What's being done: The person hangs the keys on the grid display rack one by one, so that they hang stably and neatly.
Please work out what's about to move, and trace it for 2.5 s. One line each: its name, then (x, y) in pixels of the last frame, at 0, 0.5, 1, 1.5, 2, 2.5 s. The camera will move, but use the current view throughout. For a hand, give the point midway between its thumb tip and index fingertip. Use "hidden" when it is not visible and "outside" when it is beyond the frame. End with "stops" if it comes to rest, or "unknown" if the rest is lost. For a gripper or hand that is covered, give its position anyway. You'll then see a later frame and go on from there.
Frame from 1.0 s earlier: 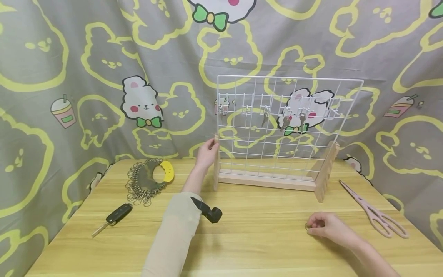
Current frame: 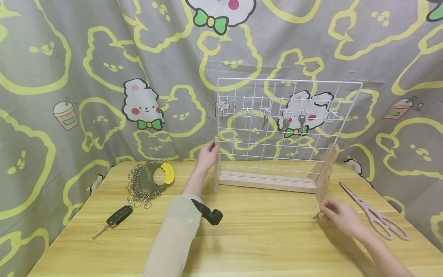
small silver key on a ring: (318, 215) (339, 189) (340, 158) (348, 132) (343, 126) (338, 127)
right hand: (322, 211) (340, 181) (346, 155) (352, 125) (347, 117) (343, 119)

